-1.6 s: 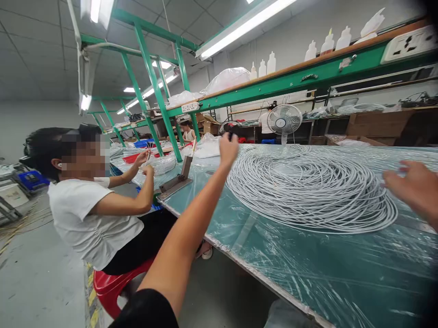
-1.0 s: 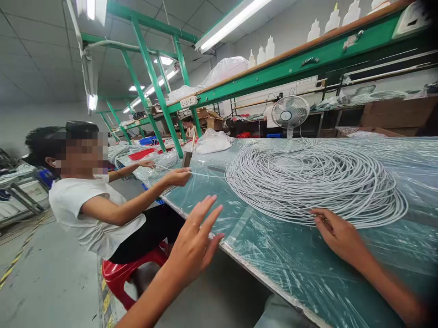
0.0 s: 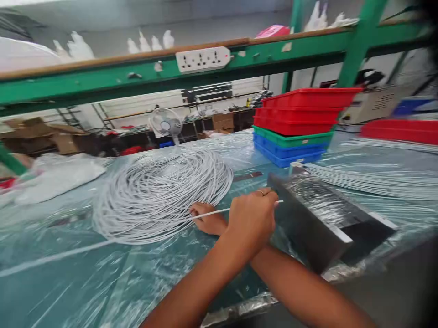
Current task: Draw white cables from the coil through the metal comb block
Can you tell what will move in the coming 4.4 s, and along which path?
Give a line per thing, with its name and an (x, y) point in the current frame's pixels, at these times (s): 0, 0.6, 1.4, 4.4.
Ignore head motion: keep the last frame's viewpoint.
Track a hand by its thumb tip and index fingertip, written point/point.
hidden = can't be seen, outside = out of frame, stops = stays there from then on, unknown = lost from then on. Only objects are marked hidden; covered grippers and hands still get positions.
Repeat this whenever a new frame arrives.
white cable: (116, 241) (157, 251) (150, 252) hidden
left hand: (271, 202)/(269, 203) (282, 205)/(283, 204) (292, 215)/(289, 206) (122, 203)/(118, 182)
right hand: (189, 213)/(191, 212) (195, 215)/(190, 217) (188, 223)/(185, 227) (200, 153)/(204, 146)

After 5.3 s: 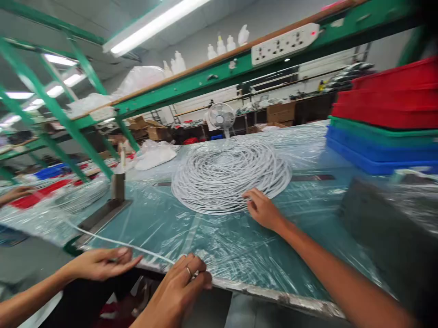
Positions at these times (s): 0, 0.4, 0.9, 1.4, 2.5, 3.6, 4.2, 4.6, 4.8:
white cable: (130, 247) (217, 215) (224, 215) (219, 216) (219, 219) (231, 218) (228, 245) (283, 177) hidden
left hand: (206, 274)/(211, 284) (371, 214)/(365, 211) (371, 214)/(367, 214) (374, 215)/(369, 214) (380, 239)/(378, 220) unknown
right hand: (249, 202)/(241, 199) (251, 202)/(244, 199) (249, 202)/(243, 200) (248, 203)/(241, 201) (230, 212)/(227, 243) (239, 217)/(238, 228) (302, 176)/(299, 168) (302, 134)/(291, 132) (275, 134)/(282, 123)

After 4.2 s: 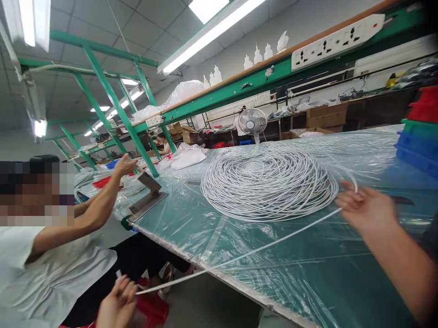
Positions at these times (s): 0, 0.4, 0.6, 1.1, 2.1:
white cable: (253, 251) (327, 190) hidden hidden hidden
left hand: (134, 276)/(128, 278) (156, 162)/(158, 166) (200, 149)/(193, 138) (166, 228)/(164, 209) (413, 252)/(404, 251)
right hand: (354, 192)/(349, 182) (356, 142)/(340, 139) (318, 141)/(328, 129) (278, 211)/(271, 204) (284, 209)/(275, 205)

